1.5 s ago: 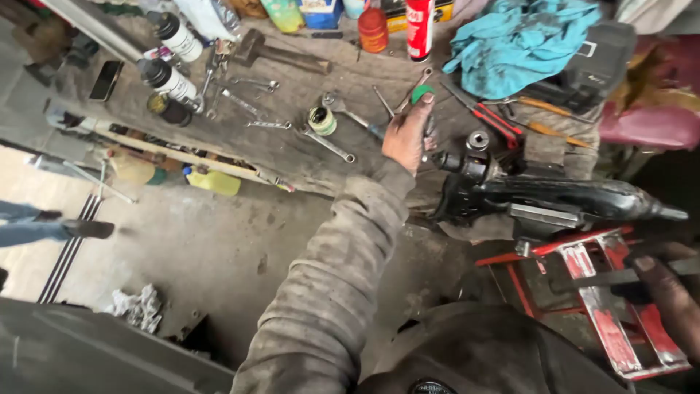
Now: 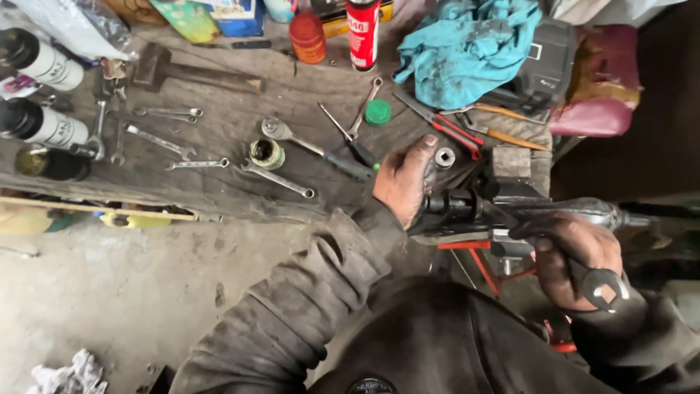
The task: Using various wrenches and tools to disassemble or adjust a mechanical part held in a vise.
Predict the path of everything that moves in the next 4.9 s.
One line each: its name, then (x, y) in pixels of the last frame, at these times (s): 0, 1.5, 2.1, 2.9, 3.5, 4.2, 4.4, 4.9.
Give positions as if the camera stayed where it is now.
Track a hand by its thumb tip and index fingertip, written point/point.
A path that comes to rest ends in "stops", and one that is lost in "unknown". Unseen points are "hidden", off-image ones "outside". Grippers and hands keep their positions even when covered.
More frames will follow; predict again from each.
large open-end wrench: (563, 254) (536, 267) (544, 171) (549, 251) (494, 172) (570, 230) (528, 266) (500, 167)
right hand: (547, 240)/(532, 225) (534, 265)/(514, 257) (546, 152)/(529, 159) (553, 241)/(539, 243) (481, 130)/(471, 133) (565, 222)/(550, 228) (524, 277)/(509, 276) (499, 137)/(493, 133)

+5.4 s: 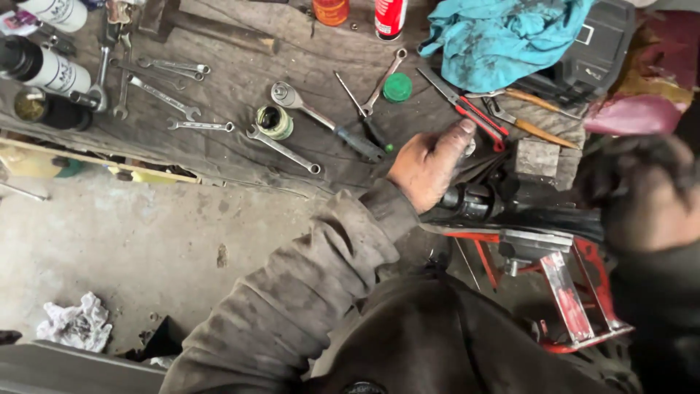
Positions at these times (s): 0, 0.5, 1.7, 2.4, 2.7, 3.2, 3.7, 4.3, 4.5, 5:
large open-end wrench: (596, 184) (605, 234) (551, 271) (558, 165) (609, 224) (545, 272) (523, 159) (593, 245) (564, 268) (513, 161)
right hand: (622, 166)/(610, 177) (592, 214)/(579, 221) (557, 298)/(540, 289) (547, 117)/(543, 122) (622, 217)/(610, 219) (555, 285)/(536, 279) (525, 124)/(509, 126) (600, 242)/(579, 240) (559, 267)/(548, 273) (505, 130)/(504, 136)

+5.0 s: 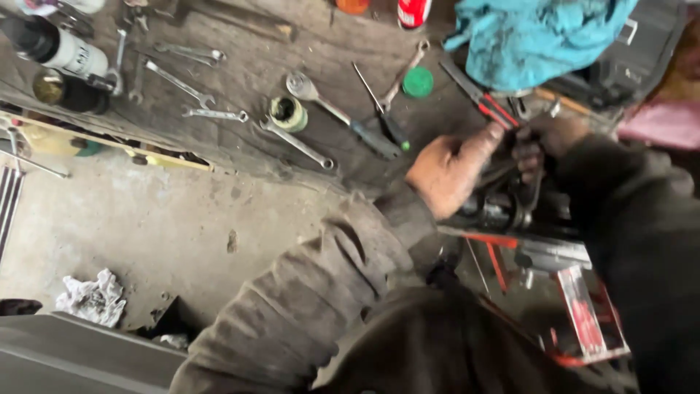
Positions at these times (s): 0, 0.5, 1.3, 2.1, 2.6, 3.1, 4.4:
large open-end wrench: (534, 166) (623, 261) (547, 161) (566, 346) (598, 301) (579, 280) (576, 284)
ratchet handle with socket: (481, 171) (474, 175) (479, 174) (466, 175) stops
left hand: (494, 131)/(476, 169) (490, 131)/(470, 173) (487, 137)/(471, 186) (482, 129)/(470, 164) (490, 122)/(470, 161) (491, 126)/(467, 166) (479, 135)/(471, 168)
right hand: (526, 133)/(525, 139) (637, 249)/(625, 258) (557, 126)/(556, 124) (566, 393)/(569, 376) (597, 337)/(625, 284) (580, 306)/(606, 255) (617, 353)/(630, 357)

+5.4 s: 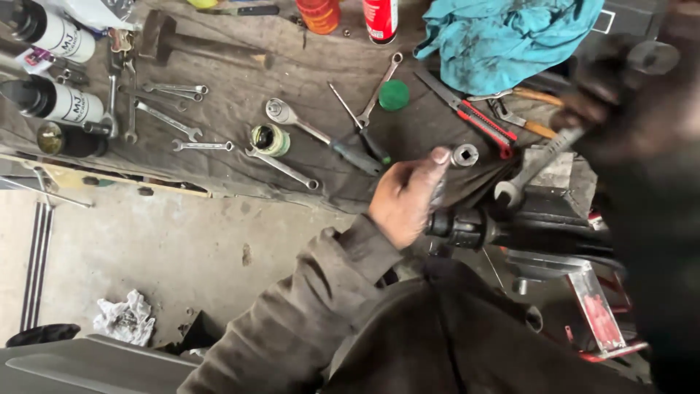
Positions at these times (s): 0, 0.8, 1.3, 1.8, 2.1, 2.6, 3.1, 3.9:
large open-end wrench: (569, 137) (558, 317) (513, 169) (642, 223) (614, 309) (599, 248) (531, 165) (585, 298)
left hand: (442, 153)/(435, 193) (449, 144)/(439, 180) (442, 154)/(453, 191) (437, 150)/(435, 193) (433, 139)/(437, 175) (438, 149)/(441, 171) (440, 160)/(449, 183) (448, 143)/(447, 170)
right hand: (657, 50)/(628, 74) outside/(584, 383) (520, 67)/(507, 86) outside outside/(648, 355) outside/(667, 222) (562, 71)/(546, 76) (658, 350)/(636, 335)

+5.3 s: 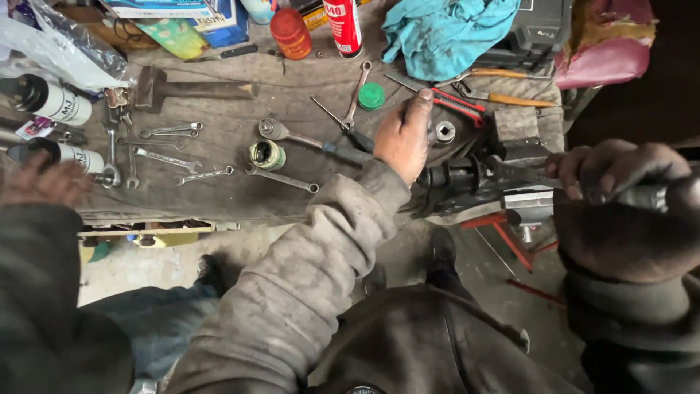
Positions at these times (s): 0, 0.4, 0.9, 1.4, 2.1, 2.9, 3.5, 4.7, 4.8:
large open-end wrench: (569, 184) (547, 211) (529, 211) (486, 127) (547, 196) (499, 128) (560, 166) (549, 182) (546, 171)
ratchet handle with socket: (428, 142) (427, 141) (428, 139) (429, 140) (433, 139) (433, 140) (455, 156) (413, 142) (413, 141)
left hand: (425, 93)/(431, 122) (425, 92)/(429, 122) (424, 91)/(431, 119) (420, 100)/(433, 120) (429, 93)/(435, 110) (424, 101)/(437, 116) (461, 122)/(461, 125) (399, 92)/(417, 110) (398, 91)/(411, 121)
right hand: outside/(615, 214) (664, 264)/(605, 269) (629, 268)/(578, 273) (476, 66)/(481, 86) (648, 241)/(605, 240) (479, 62)/(476, 68) (652, 153)/(622, 161) (641, 198)/(600, 210) (625, 162)/(584, 176)

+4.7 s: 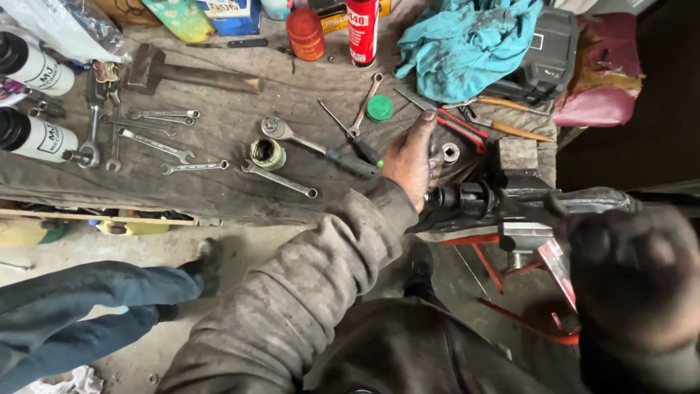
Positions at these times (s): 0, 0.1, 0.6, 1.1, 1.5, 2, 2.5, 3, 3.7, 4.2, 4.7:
large open-end wrench: (569, 222) (571, 213) (532, 144) (520, 135) (615, 193) (567, 246) (515, 138) (534, 141) (568, 223) (490, 156) (592, 164)
left hand: (426, 114)/(438, 133) (423, 113)/(429, 142) (430, 122)/(444, 136) (428, 118)/(431, 153) (436, 111)/(445, 136) (437, 108)/(447, 140) (432, 119)/(441, 131) (426, 119)/(436, 152) (433, 115)/(440, 142) (430, 121)/(437, 154) (427, 117)/(434, 151)
right hand: (660, 250)/(617, 255) (654, 216)/(609, 223) (554, 65)/(536, 69) (521, 75)/(512, 77) (681, 170)/(664, 170) (615, 254)/(599, 254) (526, 68)/(512, 72) (569, 93)/(550, 76) (609, 211)/(593, 213) (476, 119)/(468, 122) (598, 124)/(620, 124)

